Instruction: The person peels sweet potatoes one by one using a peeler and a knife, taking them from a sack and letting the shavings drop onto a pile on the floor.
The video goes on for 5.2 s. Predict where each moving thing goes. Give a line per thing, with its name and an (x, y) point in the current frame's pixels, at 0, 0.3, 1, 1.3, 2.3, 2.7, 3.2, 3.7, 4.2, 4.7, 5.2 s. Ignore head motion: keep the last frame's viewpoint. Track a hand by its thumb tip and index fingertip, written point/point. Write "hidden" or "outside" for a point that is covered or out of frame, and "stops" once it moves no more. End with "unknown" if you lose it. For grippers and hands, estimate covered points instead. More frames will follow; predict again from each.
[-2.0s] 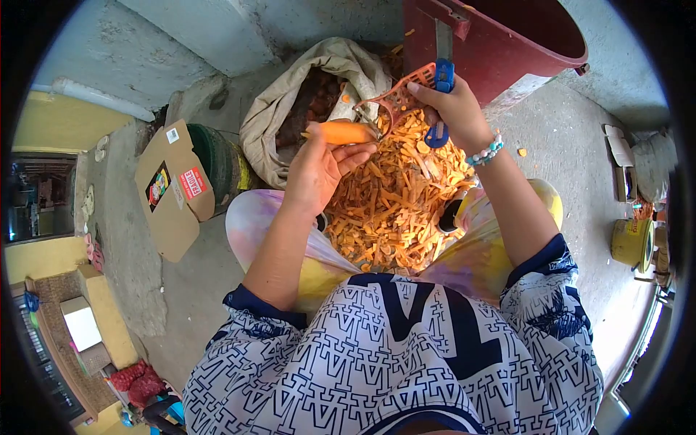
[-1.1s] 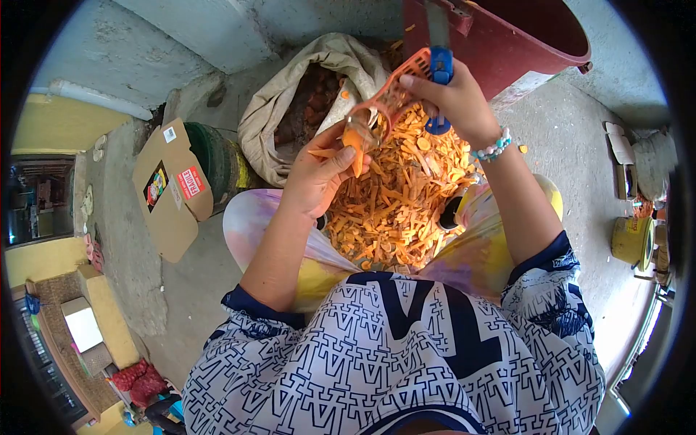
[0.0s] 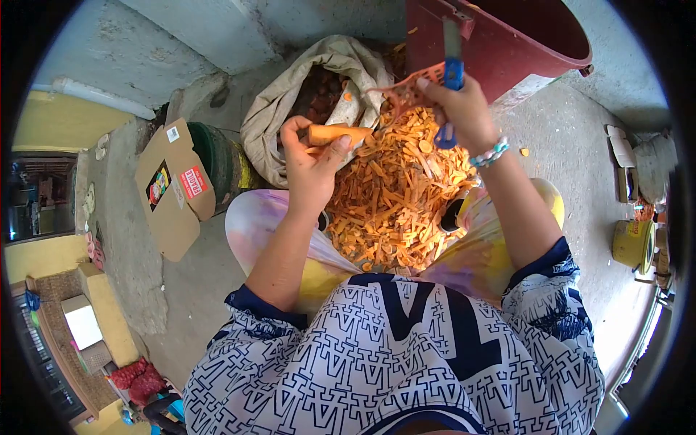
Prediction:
orange Y-shaped peeler: (411, 89) (428, 85) (383, 119) (407, 77) (438, 56) (427, 67) (412, 94) (427, 64) (418, 68) (389, 97) (410, 85)
blue utility knife: (452, 80) (464, 78) (417, 85) (456, 55) (489, 45) (473, 47) (459, 64) (475, 47) (452, 55) (445, 74) (460, 68)
short tapered orange sweet potato: (338, 135) (325, 131) (362, 165) (363, 162) (364, 161) (360, 163) (347, 157) (356, 150) (342, 146) (350, 145) (353, 153)
left hand: (343, 137)/(314, 121) (331, 133)/(302, 120) (372, 179)/(372, 138) (372, 187)/(371, 139) (375, 191)/(374, 135) (369, 189)/(364, 138) (356, 152)/(357, 131) (368, 161)/(361, 138) (345, 154)/(336, 138) (360, 158)/(350, 135) (363, 171)/(349, 143)
right hand: (419, 82)/(425, 83) (435, 79)/(444, 82) (392, 101)/(398, 87) (419, 66)/(426, 65) (446, 48)/(454, 51) (429, 56)/(439, 54) (423, 77)/(432, 70) (432, 57)/(444, 54) (418, 61)/(434, 58) (419, 69)/(429, 73) (421, 74)/(427, 80)

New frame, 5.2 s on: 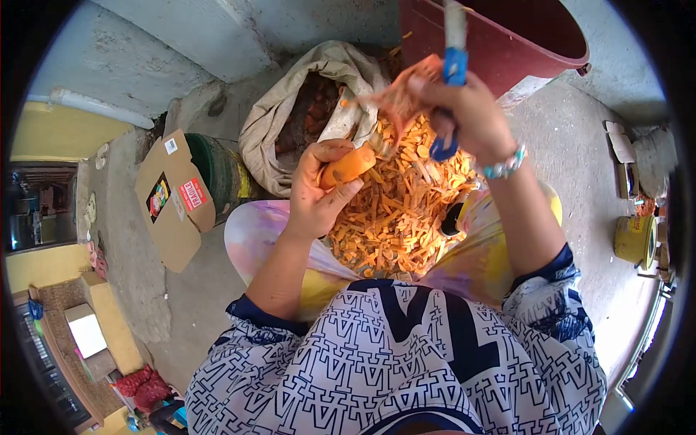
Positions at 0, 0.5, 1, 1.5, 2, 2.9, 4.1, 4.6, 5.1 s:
orange Y-shaped peeler: (403, 96) (384, 117) (369, 121) (508, 23) (518, 28) (405, 93) hidden (360, 106) (364, 111)
blue utility knife: (454, 76) (438, 88) (416, 98) (554, 43) (559, 56) (422, 66) hidden (390, 75) (380, 94)
short tapered orange sweet potato: (348, 167) (334, 163) (341, 154) (373, 15) hidden hidden hidden hidden hidden
beige woven sack: (311, 115) (311, 115) (311, 115) (311, 115) (311, 115) (314, 109) hidden (312, 92) (307, 115)
left hand: (358, 185)/(343, 158) (346, 181)/(329, 153) (351, 161)/(342, 145) outside/(379, 0) outside (363, 95)/(354, 96) unknown
right hand: (414, 85)/(420, 90) (402, 92)/(410, 99) (390, 100)/(402, 77) (520, 20)/(532, 38) (534, 31)/(534, 37) (410, 72)/(408, 77) unknown

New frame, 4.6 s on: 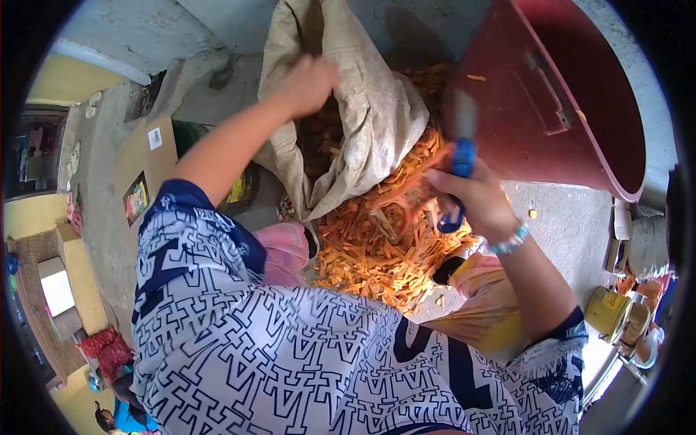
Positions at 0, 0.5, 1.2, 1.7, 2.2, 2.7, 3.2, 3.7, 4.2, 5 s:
orange Y-shaped peeler: (411, 190) (388, 139) (404, 170) (403, 156) (497, 207) (441, 258) (446, 222) (485, 205) (511, 187) (521, 191)
blue utility knife: (462, 163) (411, 125) (416, 150) (423, 138) (547, 213) (497, 236) (496, 212) (525, 205) (547, 194) (555, 206)
long thick orange sweet potato: hidden hidden hidden (354, 141) (398, 237) (397, 306) (393, 269) (396, 273) (390, 258) (389, 275)
beige woven sack: (337, 112) (320, 127) (330, 128) (332, 127) (338, 157) stops
left hand: (324, 88)/(325, 78) (279, 188)/(277, 162) (355, 149)/(346, 141) (354, 167)/(357, 143) (401, 266)/(400, 230) (404, 326)/(416, 287) (397, 306)/(393, 265) (380, 310)/(391, 279) (375, 293)/(366, 252) (381, 317)/(377, 293)
right hand: (427, 177)/(430, 176) (389, 128)/(392, 129) (405, 163)/(413, 159) (412, 149)/(420, 144) (517, 205)/(515, 205) (464, 252)/(480, 239) (468, 221)/(482, 212) (490, 209)/(503, 205) (514, 186)/(521, 185) (523, 195)/(529, 191)

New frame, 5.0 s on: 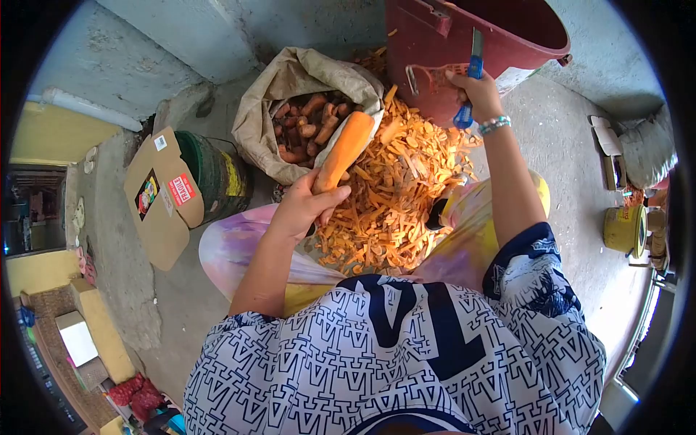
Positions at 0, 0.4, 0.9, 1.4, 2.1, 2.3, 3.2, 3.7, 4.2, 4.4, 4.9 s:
orange Y-shaped peeler: (438, 76) (424, 90) (377, 104) (407, 87) (373, 101) (368, 112) (400, 92) (386, 123) (389, 105) (371, 129) (376, 123)
blue utility knife: (473, 76) (461, 79) (411, 85) (440, 72) (416, 80) (397, 90) (442, 77) (428, 95) (431, 86) (406, 108) (406, 134)
long thick orange sweet potato: (344, 152) (337, 156) (341, 157) (337, 155) (331, 149) (340, 154) (335, 183) (336, 183) (324, 190) (328, 185) (313, 155)
left hand: (347, 189)/(344, 180) (337, 188)/(334, 182) (343, 197)/(340, 170) (342, 194)/(333, 160) (342, 189)/(333, 166) (345, 192)/(335, 168) (362, 197)/(349, 178) (343, 186)/(337, 177) (336, 187)/(324, 180) (343, 187)/(331, 180) (291, 144)/(308, 141)
right hand: (440, 76)/(446, 75) (431, 87)/(441, 83) (389, 100)/(399, 92) (407, 80)/(419, 75) (381, 99)/(392, 90) (377, 106)/(388, 97) (411, 86)/(413, 84) (392, 118)/(400, 111) (399, 102)/(403, 101) (386, 117)/(394, 110) (386, 123)/(386, 125)

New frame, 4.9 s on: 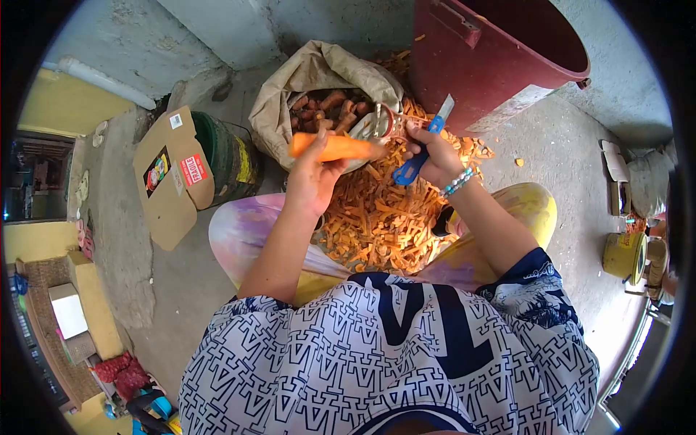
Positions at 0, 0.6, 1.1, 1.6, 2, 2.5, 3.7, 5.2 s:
orange Y-shaped peeler: (400, 124) (428, 78) (381, 149) (395, 101) (445, 81) (425, 110) (463, 87) (448, 112)
blue utility knife: (427, 138) (462, 84) (417, 115) (437, 81) (489, 78) (462, 95) (504, 85) (475, 99)
long thick orange sweet potato: (337, 148) (378, 149) (354, 140) (364, 149) (371, 155) (368, 173) stops
left hand: (317, 134)/(333, 133) (374, 181)/(385, 157) (306, 140)/(359, 136) (340, 148)/(360, 145) (377, 186)/(382, 169) (372, 192)/(364, 175) (367, 190)/(373, 170) (352, 194)/(349, 166)
right hand: (410, 125)/(409, 126) (438, 77)/(439, 81) (388, 141)/(398, 128) (412, 94)/(421, 86) (456, 77)/(466, 77) (433, 109)/(442, 102) (469, 86)/(481, 88) (453, 108)/(472, 98)

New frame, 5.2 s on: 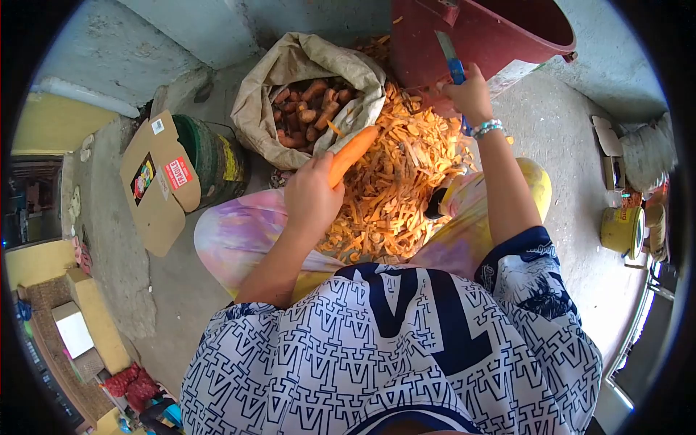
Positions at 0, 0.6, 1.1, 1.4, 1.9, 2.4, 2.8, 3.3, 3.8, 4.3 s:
orange Y-shaped peeler: (431, 91) (429, 77) (444, 77) (417, 93) (396, 108) (407, 105) (423, 101) (421, 107) (428, 99) (416, 124)
blue utility knife: (458, 76) (467, 69) (480, 72) (453, 84) (430, 113) (446, 103) (472, 85) (449, 90) (448, 79) (422, 98)
long thick orange sweet potato: (348, 158) (343, 149) (352, 158) (358, 159) (359, 160) (353, 146) (348, 151) (341, 155) (345, 140) hidden
left hand: (336, 183)/(331, 154) (344, 184)/(342, 161) (337, 188)/(358, 164) (344, 192)/(360, 168) (362, 181)/(344, 160) (364, 169)/(339, 158) (356, 166)/(340, 156) (349, 169)/(337, 162) (332, 133)/(358, 136) outside
right hand: (435, 87)/(455, 76) (438, 74)/(459, 59) (441, 77)/(460, 65) (425, 95)/(445, 74) (413, 93)/(416, 91) (421, 98)/(417, 96) (433, 92)/(443, 90) (423, 101)/(433, 93) (440, 94)/(450, 78) (422, 111)/(428, 92)

